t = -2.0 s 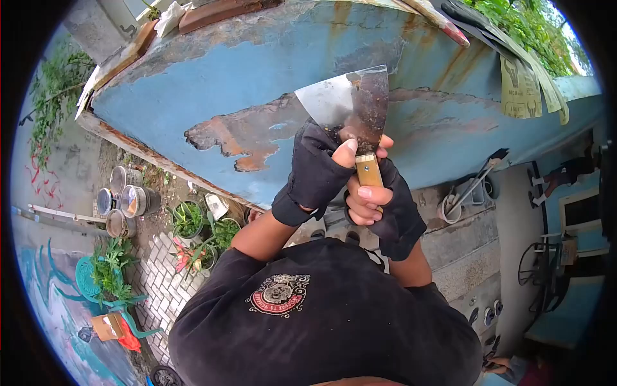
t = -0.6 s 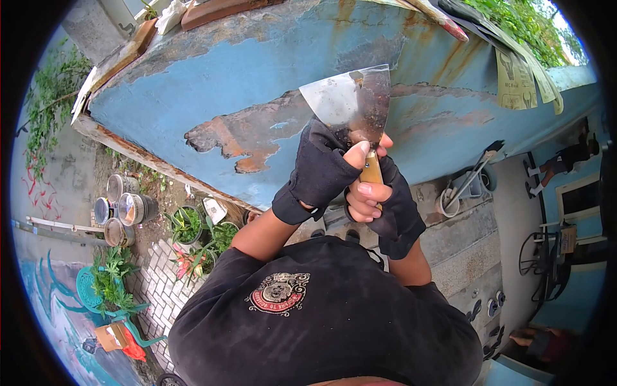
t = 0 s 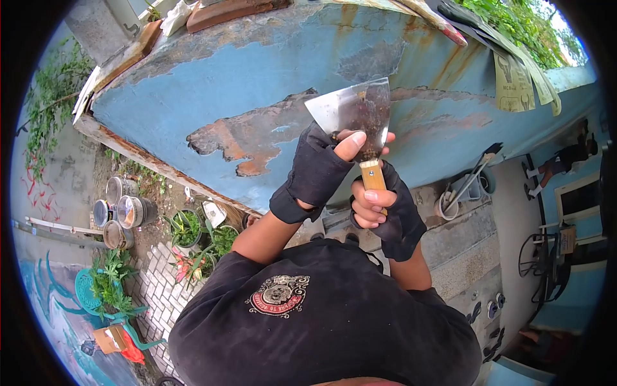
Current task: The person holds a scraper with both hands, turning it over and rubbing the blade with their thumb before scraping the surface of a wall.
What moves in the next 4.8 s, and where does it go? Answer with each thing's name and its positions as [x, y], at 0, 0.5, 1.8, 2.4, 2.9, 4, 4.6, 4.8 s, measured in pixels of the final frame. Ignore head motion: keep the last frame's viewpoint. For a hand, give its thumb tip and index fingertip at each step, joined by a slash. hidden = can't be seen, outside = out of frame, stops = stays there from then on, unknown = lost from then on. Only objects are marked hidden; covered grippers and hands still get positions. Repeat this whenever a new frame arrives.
metal scraper with wooden handle: [363, 138] [371, 158] [416, 146] [409, 138] [409, 140] [402, 132] [403, 130] [399, 125]
left hand: [363, 136]/[374, 123] [357, 125]/[369, 123] [398, 139]/[404, 130] [384, 133]/[394, 112] [384, 133]/[396, 115] [378, 124]/[387, 108] [379, 127]/[389, 112] [382, 120]/[384, 107]
right hand: [370, 193]/[368, 169] [376, 208]/[376, 184] [419, 191]/[421, 163] [415, 184]/[415, 155] [415, 186]/[416, 156] [409, 179]/[410, 148] [409, 175]/[408, 152] [407, 165]/[403, 147]

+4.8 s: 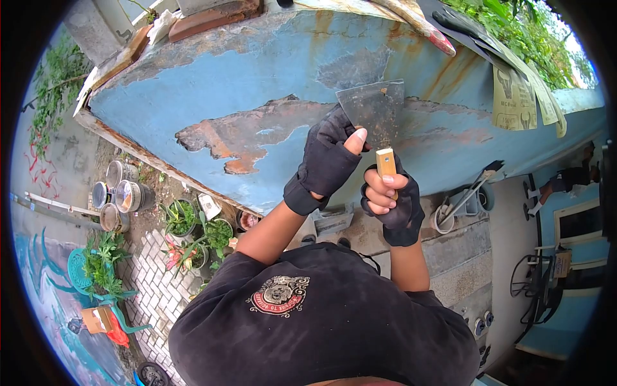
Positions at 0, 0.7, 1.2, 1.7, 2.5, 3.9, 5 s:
metal scraper with wooden handle: [380, 136] [366, 125] [377, 109] [385, 119] [380, 119] [382, 135] [355, 137]
left hand: [361, 130]/[366, 116] [364, 104]/[379, 107] [377, 87]/[395, 101] [381, 91]/[395, 109] [378, 95]/[388, 105] [373, 125]/[386, 122] [355, 148]/[370, 139]
right hand: [386, 178]/[383, 159] [384, 162]/[366, 129] [398, 150]/[394, 134] [403, 154]/[402, 136] [398, 156]/[397, 144] [405, 165]/[393, 155] [376, 167]/[357, 152]

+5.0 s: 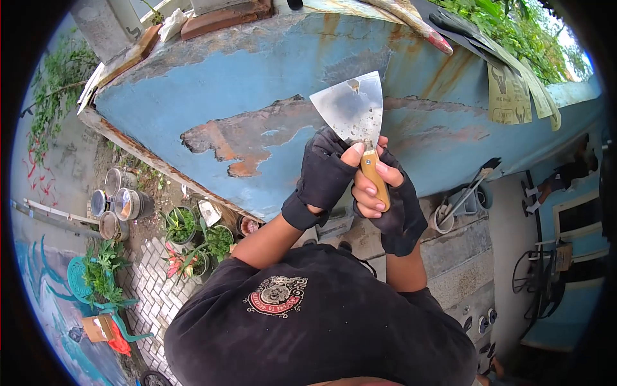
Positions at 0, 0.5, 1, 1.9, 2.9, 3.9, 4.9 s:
metal scraper with wooden handle: [361, 134] [357, 138] [386, 132] [391, 118] [384, 113] stops
left hand: [360, 144]/[374, 136] [354, 148]/[370, 138] [379, 139]/[395, 129] [389, 97]/[399, 104] [380, 90]/[396, 108] stops
right hand: [382, 162]/[362, 148] [377, 165]/[362, 158] [409, 158]/[397, 150] [414, 136]/[402, 135] [408, 130]/[407, 130] [404, 133]/[404, 135] [405, 131]/[405, 130]

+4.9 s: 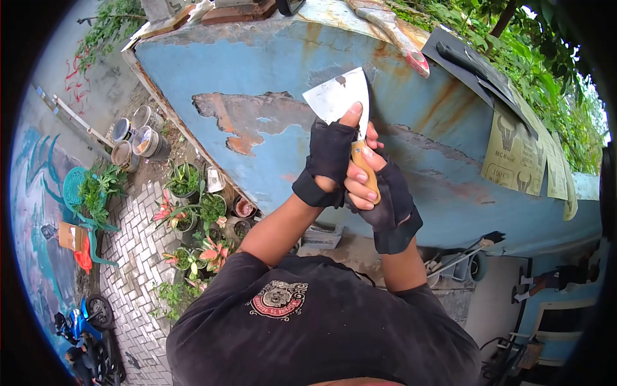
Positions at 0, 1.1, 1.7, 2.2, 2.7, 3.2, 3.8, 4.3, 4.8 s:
metal scraper with wooden handle: [352, 128] [350, 127] [370, 150] [365, 145] [361, 217] [369, 287] [356, 300] [320, 265] [314, 248]
left hand: [356, 105]/[366, 125] [353, 104]/[364, 122] [318, 200]/[326, 197] [309, 199]/[321, 195] [304, 230]/[316, 227] [313, 293]/[325, 289] [248, 250]/[259, 242] [210, 209]/[222, 203] [227, 214]/[236, 207]
right hand: [369, 151]/[372, 151] [367, 149]/[367, 152] [376, 193]/[376, 156] [360, 180]/[371, 148] [346, 244]/[366, 222] [353, 311]/[373, 290] [339, 321]/[367, 304] [301, 290]/[333, 274] [297, 275]/[325, 256]

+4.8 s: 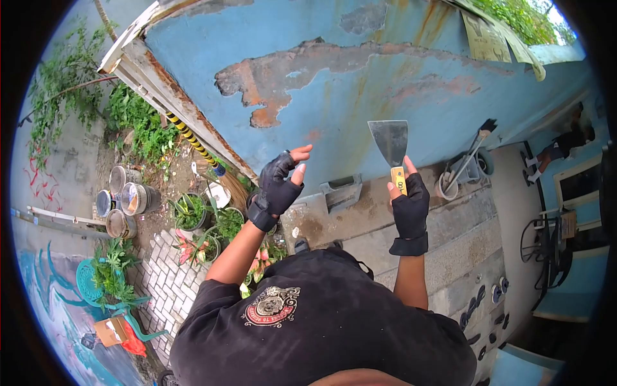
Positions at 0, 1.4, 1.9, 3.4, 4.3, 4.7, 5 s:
metal scraper with wooden handle: [393, 155] [378, 123] [359, 112] [334, 59] [329, 58] [330, 54] [325, 50]
left hand: [303, 167]/[308, 156] [342, 111]/[351, 110] [336, 89]/[363, 105] [340, 48]/[353, 50] [336, 45]/[344, 60] [340, 50]/[348, 63] [333, 43]/[337, 63]
right hand: [392, 186]/[404, 158] [365, 148]/[387, 129] [355, 137]/[351, 115] [342, 73]/[331, 81] [342, 73]/[332, 83] [339, 68]/[329, 78] [334, 68]/[325, 77]

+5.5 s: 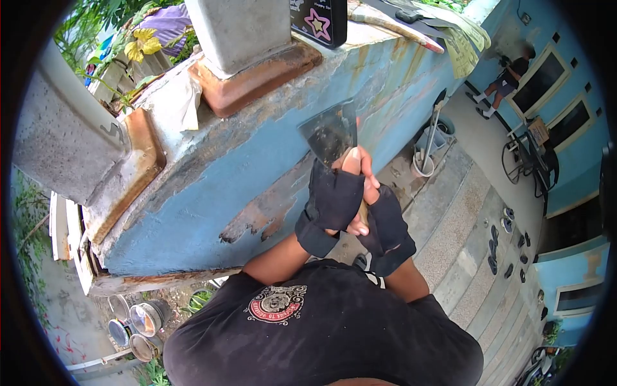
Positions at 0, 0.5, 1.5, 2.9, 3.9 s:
metal scraper with wooden handle: [343, 157] [377, 162] [346, 165] [348, 157] [344, 172]
left hand: [360, 148]/[357, 123] [384, 169]/[382, 156] [358, 168]/[363, 133] [359, 145]/[369, 158] [350, 156]/[356, 138]
right hand: [368, 175]/[357, 187] [392, 182]/[381, 178] [366, 189]/[344, 182] [366, 170]/[336, 168] [360, 191]/[340, 189]

